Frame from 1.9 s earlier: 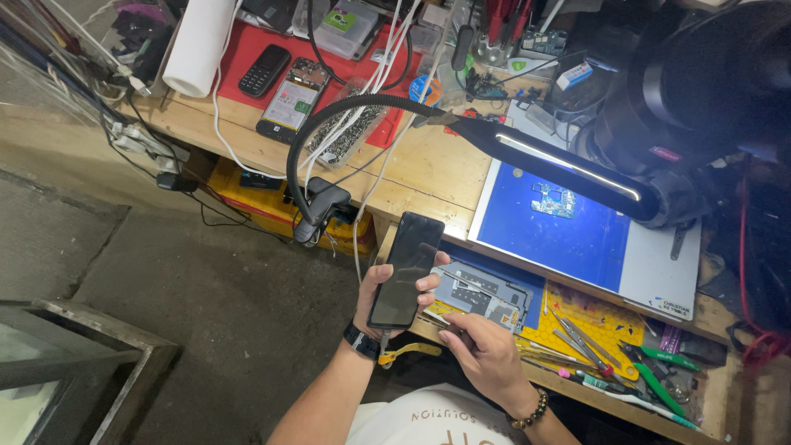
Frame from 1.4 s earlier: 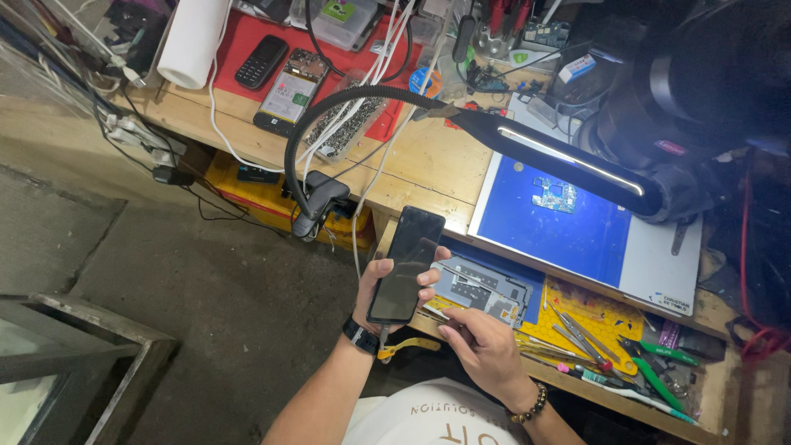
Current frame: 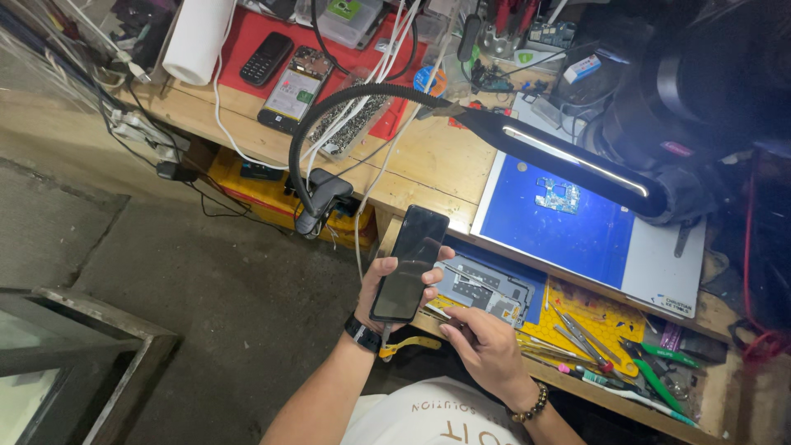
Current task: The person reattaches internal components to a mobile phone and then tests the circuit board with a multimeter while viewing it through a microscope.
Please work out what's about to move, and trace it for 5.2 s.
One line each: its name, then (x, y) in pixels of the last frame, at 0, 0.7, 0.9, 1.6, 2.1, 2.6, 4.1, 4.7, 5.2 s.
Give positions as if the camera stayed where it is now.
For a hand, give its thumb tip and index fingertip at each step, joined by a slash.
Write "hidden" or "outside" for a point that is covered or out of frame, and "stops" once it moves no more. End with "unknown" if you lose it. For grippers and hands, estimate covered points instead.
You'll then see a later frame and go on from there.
black smartphone with exposed internals: (410, 263) (410, 264) (410, 265) (415, 269) (448, 263) (447, 276) (449, 288) stops
white charging cable with yellow tie: (358, 218) (358, 218) (358, 218) (355, 219) (343, 220) (343, 222) stops
left hand: (390, 258)/(450, 252) (391, 258)/(438, 240) (392, 259)/(438, 239) (407, 268)/(438, 237) (470, 299)/(443, 227) (459, 286)/(426, 228) (447, 270)/(442, 255) stops
right hand: (445, 329)/(448, 312) (446, 328)/(450, 312) (446, 328)/(449, 312) (446, 329)/(450, 313) (466, 274)/(456, 262) (456, 267)/(449, 254) stops

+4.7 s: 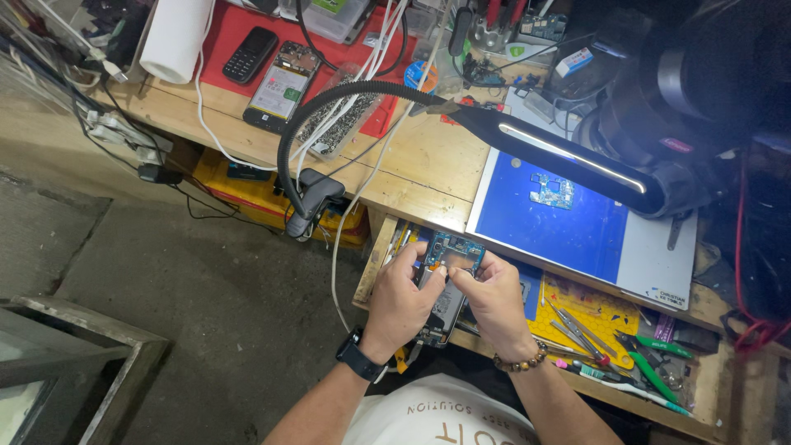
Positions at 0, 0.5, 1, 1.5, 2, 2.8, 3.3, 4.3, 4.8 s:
black smartphone with exposed internals: (446, 287) (447, 288) (448, 287) (445, 286) (445, 285) (446, 287) (452, 281) (452, 268) (456, 266)
left hand: (443, 269)/(434, 252) (443, 268)/(438, 250) (441, 267)/(437, 250) (438, 269)/(438, 251) (439, 267)/(439, 254) (441, 265)/(442, 254) (448, 257)/(447, 240) (445, 318)/(448, 297) (449, 314)/(450, 297)
right hand: (451, 271)/(447, 257) (448, 269)/(446, 254) (445, 267)/(444, 256) (445, 270)/(444, 256) (443, 267)/(442, 253) (445, 265)/(444, 253) (458, 255)/(455, 243) (461, 242)/(456, 229) (463, 240)/(458, 230)

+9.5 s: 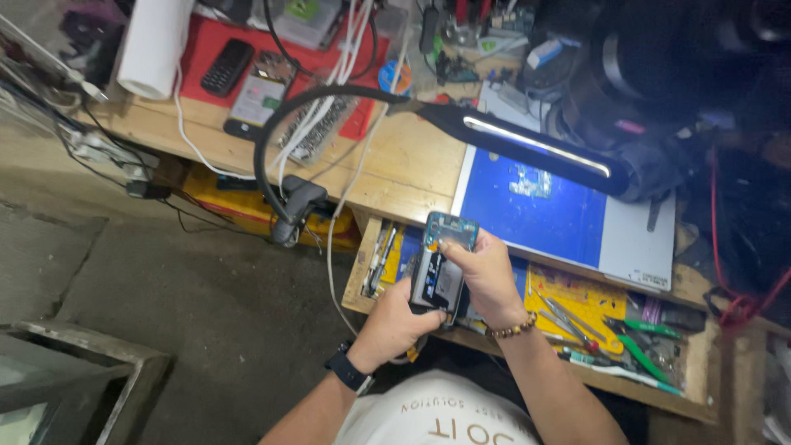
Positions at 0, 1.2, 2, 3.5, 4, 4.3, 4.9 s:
left hand: (444, 313)/(439, 297) (443, 316)/(437, 300) (438, 318)/(436, 303) (441, 255)/(441, 244) (447, 252)/(441, 247) (446, 251)/(439, 246) (432, 249)/(441, 242)
right hand: (441, 244)/(439, 233) (446, 248)/(446, 235) (446, 252)/(443, 237) (455, 254)/(453, 241) (457, 256)/(455, 245) stops

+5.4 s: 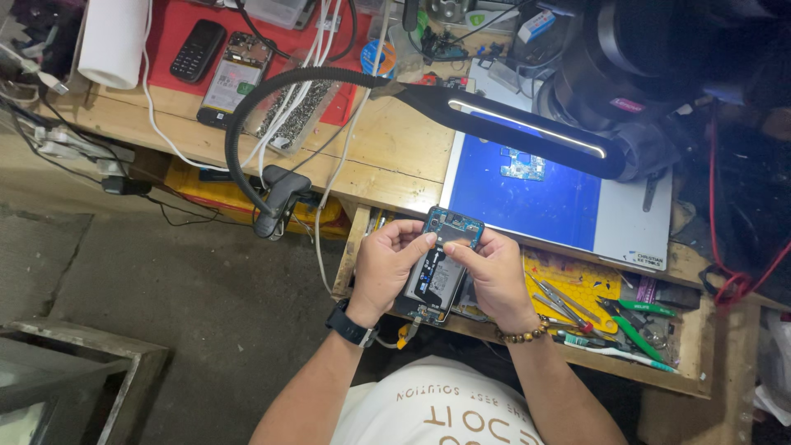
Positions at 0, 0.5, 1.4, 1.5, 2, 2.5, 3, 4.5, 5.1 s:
black smartphone with exposed internals: (440, 266) (440, 264) (439, 250) (415, 264) (379, 248) (382, 246) (384, 246) (405, 221) (391, 215)
left hand: (431, 237)/(432, 230) (432, 232)/(431, 224) (448, 285)/(439, 231) (419, 275)/(426, 225) (345, 255)/(398, 215) (351, 251)/(402, 217) (355, 251)/(405, 216) (388, 228)/(415, 194) (370, 221)/(397, 184)
right hand: (450, 247)/(448, 238) (449, 246)/(446, 231) (460, 244)/(450, 229) (483, 246)/(463, 238) (491, 392)/(494, 373) (503, 399)/(504, 366) (513, 385)/(511, 354) (411, 292)/(417, 286) (412, 295)/(414, 290)

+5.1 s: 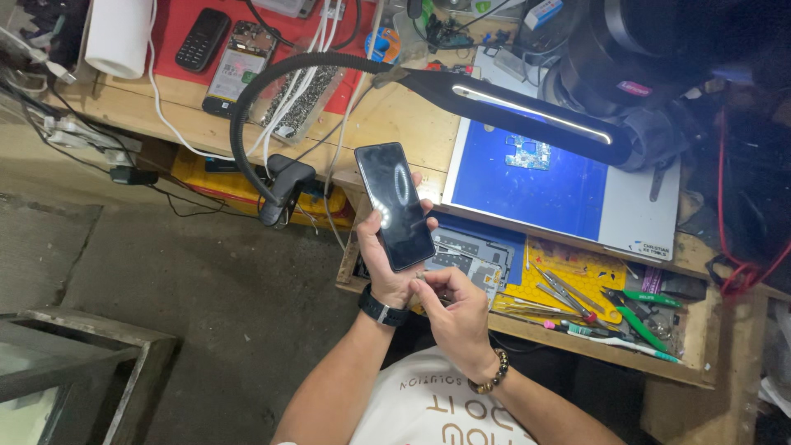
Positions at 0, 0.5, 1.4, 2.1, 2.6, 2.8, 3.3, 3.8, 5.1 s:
black smartphone with exposed internals: (395, 205) (398, 209) (431, 205) (428, 204) (427, 205) (425, 206) (425, 209) (423, 210) (387, 244)
left hand: (374, 211)/(401, 174) (377, 212)/(407, 178) (466, 220)/(414, 166) (461, 214)/(395, 171) (460, 212)/(395, 169) (459, 212)/(394, 171) (460, 214)/(393, 174) (457, 216)/(393, 177) (355, 232)/(409, 209)
right hand: (416, 285)/(418, 280) (416, 281)/(419, 278) (444, 281)/(442, 274) (447, 280)/(440, 279) (447, 279)/(442, 278) (448, 279)/(442, 277) (447, 280)/(443, 282) (447, 278)/(444, 277) (438, 319)/(455, 283)

